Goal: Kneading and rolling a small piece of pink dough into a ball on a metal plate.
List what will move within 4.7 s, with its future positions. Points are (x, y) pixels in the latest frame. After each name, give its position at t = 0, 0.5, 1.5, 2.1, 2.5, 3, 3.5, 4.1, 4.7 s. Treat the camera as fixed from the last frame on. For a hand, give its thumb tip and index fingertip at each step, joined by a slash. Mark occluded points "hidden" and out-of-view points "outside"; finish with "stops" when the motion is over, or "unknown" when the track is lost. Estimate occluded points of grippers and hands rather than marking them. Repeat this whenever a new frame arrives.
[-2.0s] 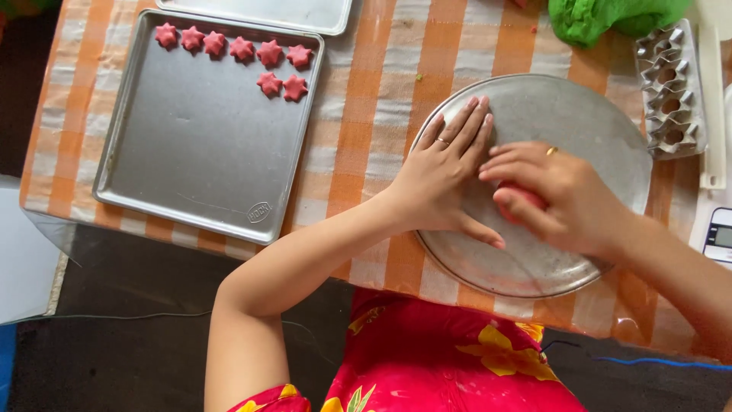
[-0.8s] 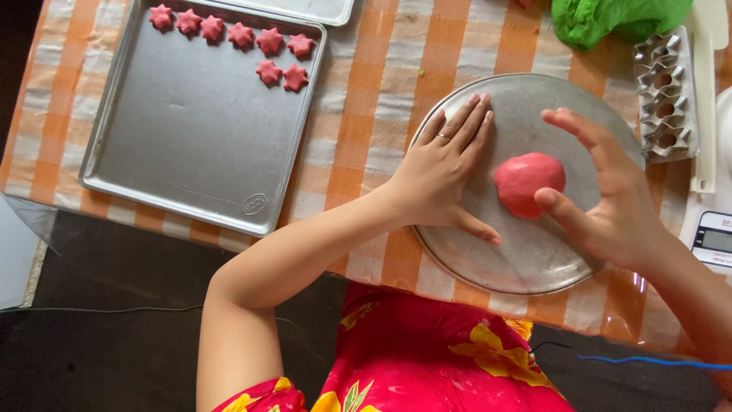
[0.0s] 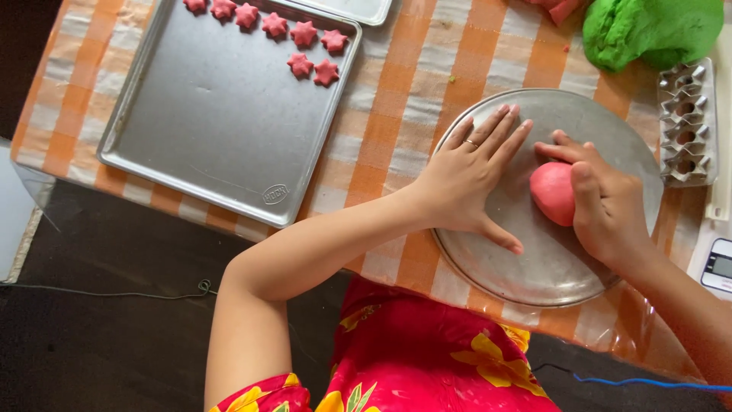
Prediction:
pink dough ball: (557, 192) (550, 225) (577, 193) (575, 205) (528, 213) (562, 213) (556, 215) (551, 212) (549, 213)
left hand: (521, 255)/(529, 123) (521, 256)/(527, 119) (517, 257)/(522, 118) (515, 257)/(522, 122) (522, 228)/(522, 120) (523, 229)/(523, 121) (521, 231)/(523, 125) (521, 248)/(539, 169) (520, 240)/(531, 190)
right hand: (578, 164)/(544, 150) (538, 241)/(548, 203) (590, 171)/(564, 167) (583, 222)/(568, 190) (502, 231)/(515, 183) (552, 255)/(616, 173) (517, 244)/(544, 179) (570, 260)/(566, 167) (561, 250)/(558, 196)

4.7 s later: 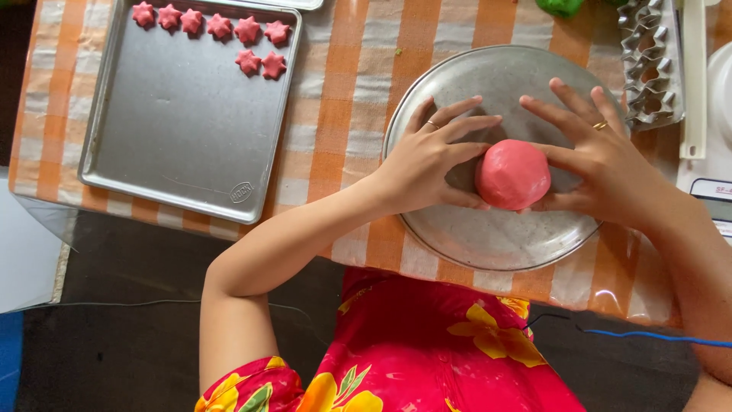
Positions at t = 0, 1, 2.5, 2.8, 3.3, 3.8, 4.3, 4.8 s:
pink dough ball: (512, 175) (513, 145) (497, 143) stops
left hand: (485, 207)/(490, 153) (492, 179)/(495, 119) (479, 176)/(486, 103) (478, 176)/(486, 103) (475, 175)/(468, 89) (478, 173)/(475, 109) (490, 182)/(478, 108) (491, 193)/(479, 108)
right hand: (531, 212)/(519, 157) (511, 184)/(524, 133) (507, 179)/(522, 104) (507, 180)/(519, 107) (515, 196)/(543, 97) (504, 205)/(528, 107) (512, 175)/(524, 117) (515, 180)/(523, 130)

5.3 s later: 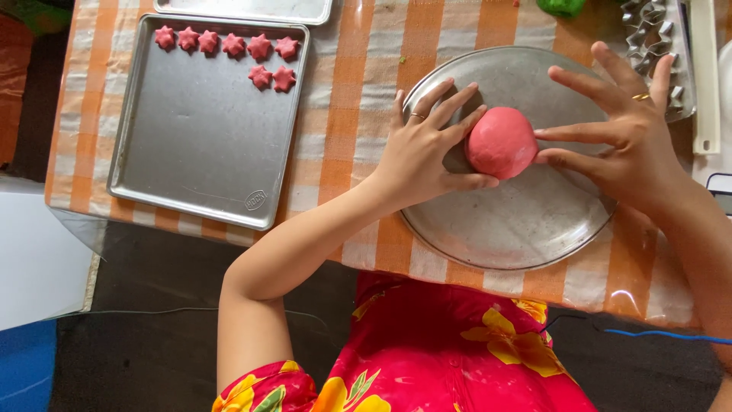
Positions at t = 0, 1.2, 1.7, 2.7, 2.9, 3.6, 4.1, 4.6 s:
left hand: (494, 187)/(485, 113) (481, 174)/(476, 131) (475, 167)/(468, 144) (478, 175)/(465, 127) (479, 175)/(465, 127) (492, 194)/(505, 128) (485, 186)/(495, 125) (489, 195)/(507, 149)
right hand: (542, 159)/(537, 136) (545, 164)/(560, 88) (545, 158)/(553, 112) (504, 199)/(553, 107) (500, 209)/(541, 112) (513, 193)/(516, 119) (506, 201)/(501, 138) (501, 218)/(481, 176)

